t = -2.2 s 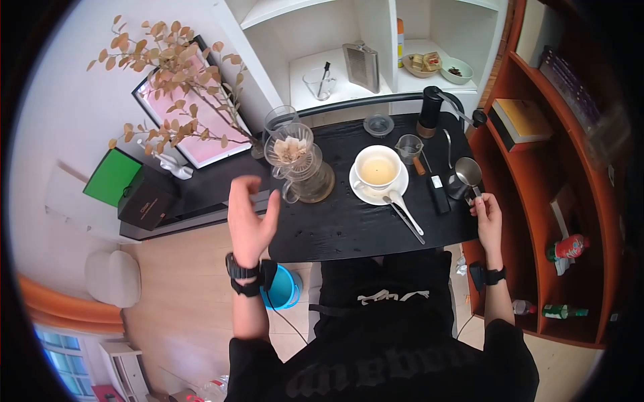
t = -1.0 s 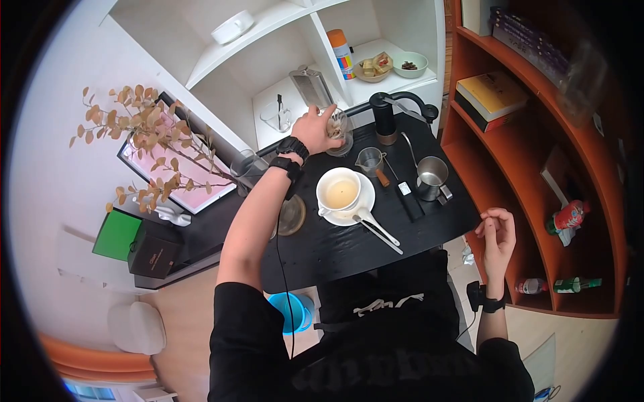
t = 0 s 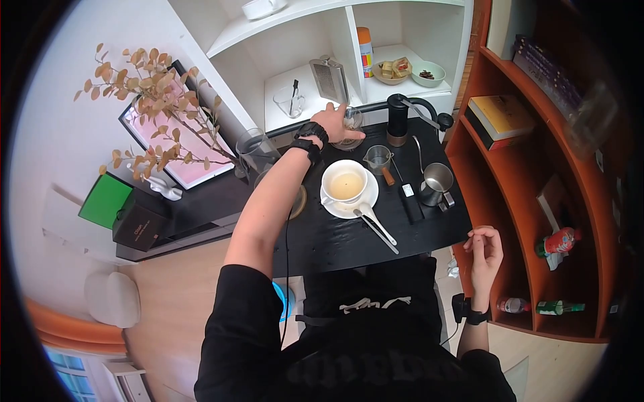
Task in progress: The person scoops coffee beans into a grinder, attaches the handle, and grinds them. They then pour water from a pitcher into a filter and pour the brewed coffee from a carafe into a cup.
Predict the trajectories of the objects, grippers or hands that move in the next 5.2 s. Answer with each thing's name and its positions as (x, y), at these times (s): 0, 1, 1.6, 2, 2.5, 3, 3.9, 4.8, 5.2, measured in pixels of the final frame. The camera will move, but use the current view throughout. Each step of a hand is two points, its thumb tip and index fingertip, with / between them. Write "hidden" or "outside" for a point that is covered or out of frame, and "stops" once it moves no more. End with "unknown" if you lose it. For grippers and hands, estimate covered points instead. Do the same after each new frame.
ribbed glass carafe: (297, 201) (297, 201) (282, 193) (285, 200) (290, 194) (303, 187) (291, 188) (280, 198) (279, 199)
left hand: (363, 139)/(342, 105) (295, 154)/(276, 125) (263, 203)/(270, 217) (262, 201)/(265, 215) (272, 191)/(256, 205) (303, 173)/(282, 178) (259, 183)/(262, 198) (257, 207)/(258, 213) (258, 246)/(254, 244)
right hand: (477, 235)/(475, 233) (458, 234)/(456, 234) (426, 235)/(424, 235) (426, 237)/(423, 237) (428, 237)/(426, 237) (437, 240)/(434, 241) (431, 240)/(429, 241) (448, 202)/(443, 208) (461, 203)/(456, 212)

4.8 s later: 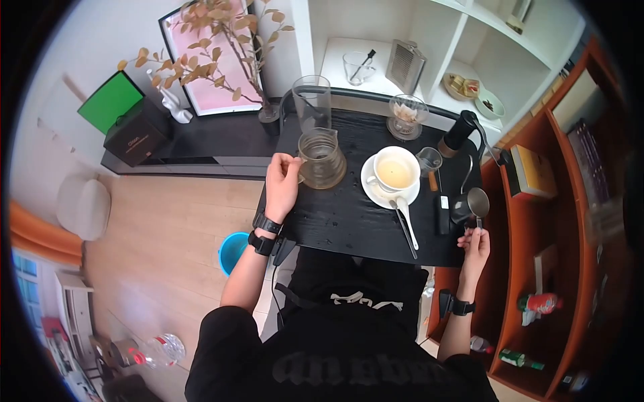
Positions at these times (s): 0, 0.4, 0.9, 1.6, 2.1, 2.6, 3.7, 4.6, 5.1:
steel gooseneck pitcher: (471, 207) (480, 214) (457, 185) (447, 168) (451, 173) (477, 213) (469, 214) stops
white coffee cup: (395, 171) (395, 171) (395, 171) (395, 171) (395, 171) (395, 171) (395, 171) (383, 155) (371, 172)
left hand: (296, 159)/(293, 166) (289, 204)/(285, 200) (286, 238)/(286, 235) (294, 254)/(292, 252) (293, 255)/(293, 252) (306, 249)/(305, 247) (375, 180)/(370, 188) (356, 169)/(357, 188) (337, 179)/(343, 201)
right hand: (478, 229)/(471, 233) (496, 236)/(488, 242) (480, 193)/(482, 202) (465, 172)/(472, 178) (480, 174)/(484, 183) (500, 222)/(493, 233) (495, 245)/(497, 241) (491, 247)/(490, 245) (485, 246)/(483, 243)

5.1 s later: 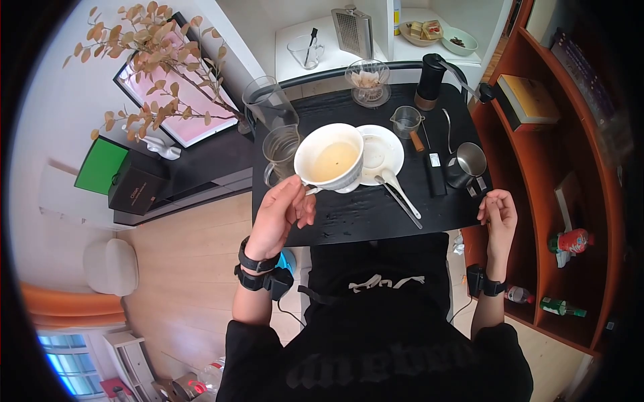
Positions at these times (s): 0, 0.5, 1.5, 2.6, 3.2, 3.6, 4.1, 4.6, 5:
ribbed glass carafe: (283, 152) (283, 152) (283, 152) (283, 152) (283, 152) (292, 157) (298, 159) (293, 175) (283, 181)
white coffee cup: (330, 158) (331, 172) (369, 147) stops
left hand: (294, 178)/(308, 198) (290, 189)/(303, 212) (350, 161)/(359, 177) (343, 171)/(344, 173) (294, 213)/(284, 207) (300, 164)/(265, 135) (297, 165)/(274, 140) (292, 179)/(269, 152) (291, 193)/(263, 158)
right hand: (491, 197)/(488, 195) (486, 200)/(485, 196) (484, 208)/(483, 203) (483, 208)/(483, 201) (488, 198)/(492, 185) (486, 207)/(492, 194) (482, 209)/(487, 196) stops

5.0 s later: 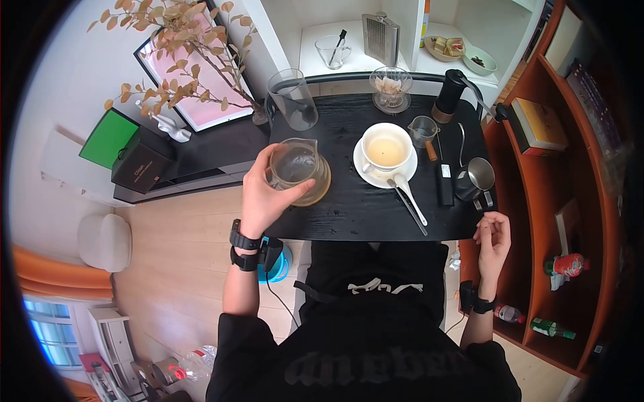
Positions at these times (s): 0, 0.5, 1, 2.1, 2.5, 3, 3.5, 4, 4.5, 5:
ribbed glass carafe: (300, 172) (316, 163) (319, 158) (315, 150) stops
steel gooseneck pitcher: (475, 179) (475, 179) (475, 179) (475, 179) (475, 179) (475, 179) (475, 179) (474, 179) (485, 178) (460, 166)
left hand: (309, 184)/(285, 146) (323, 168)/(298, 144) (328, 164)/(295, 134) (417, 100)/(421, 84) (416, 95)/(417, 73) (415, 100)/(411, 77) (422, 97)/(414, 65) (407, 175)/(412, 151) (350, 222)/(350, 216) (346, 233)/(346, 224)
right hand: (484, 223)/(486, 215) (482, 224)/(482, 218) (478, 222)/(478, 218) (490, 231)/(490, 227) (494, 234)/(493, 230) (501, 238)/(501, 236) (500, 241)/(503, 234) (488, 215)/(495, 206) (499, 205)/(496, 208) (489, 176)/(491, 181)

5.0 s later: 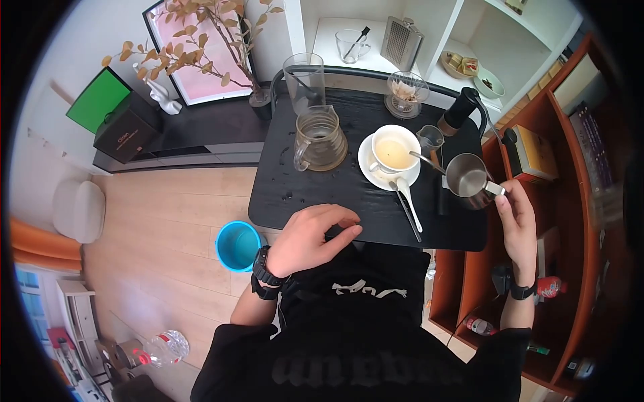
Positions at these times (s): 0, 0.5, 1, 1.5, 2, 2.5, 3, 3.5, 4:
clear coffee dripper with paper filter: (406, 92) (406, 92) (406, 92) (406, 92) (414, 95) (413, 87) (307, 102) (316, 102) (322, 102)
steel gooseneck pitcher: (469, 180) (456, 173) (483, 206) (474, 207) stops
left hand: (354, 230)/(354, 221) (352, 234)/(352, 225) (348, 223)/(347, 211) (386, 153)/(389, 120) (427, 113)/(419, 70) (423, 108)/(430, 56) (319, 124)/(318, 63) (331, 122)/(326, 72) (341, 119)/(328, 74)
right hand: (499, 194)/(498, 198) (487, 182)/(487, 186) (501, 227)/(499, 233) (484, 231)/(487, 228) (496, 256)/(509, 248) (502, 262)/(515, 255) (493, 245)/(502, 235) (487, 244)/(497, 236) (489, 226)/(478, 228)

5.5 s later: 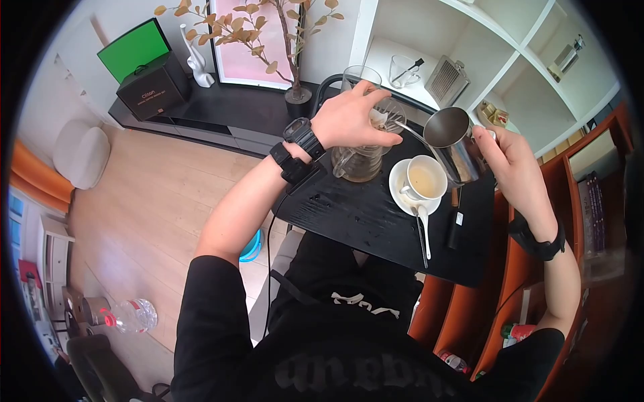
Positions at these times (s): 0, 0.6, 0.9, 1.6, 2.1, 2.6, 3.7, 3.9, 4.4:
clear coffee dripper with paper filter: (382, 118) (382, 117) (382, 116) (381, 116) (379, 119) (378, 119) (369, 117) (361, 126) (367, 125)
steel gooseneck pitcher: (453, 143) (455, 138) (455, 137) (449, 148) (500, 204) (484, 242) (489, 244) stops
left hand: (394, 142)/(383, 93) (395, 142)/(383, 93) (394, 142)/(383, 92) (394, 141)/(383, 92) (399, 142)/(389, 94) (399, 142)/(393, 95) (345, 159)/(350, 170) (349, 163)/(350, 178) (379, 165)/(366, 127)
right hand: (476, 128)/(485, 157) (475, 120)/(484, 152) (474, 118)/(483, 152) (468, 153)/(468, 179) (519, 226)/(507, 247) (492, 257)/(481, 273) (478, 271)/(481, 268) (470, 273)/(470, 271) (466, 275)/(465, 274)

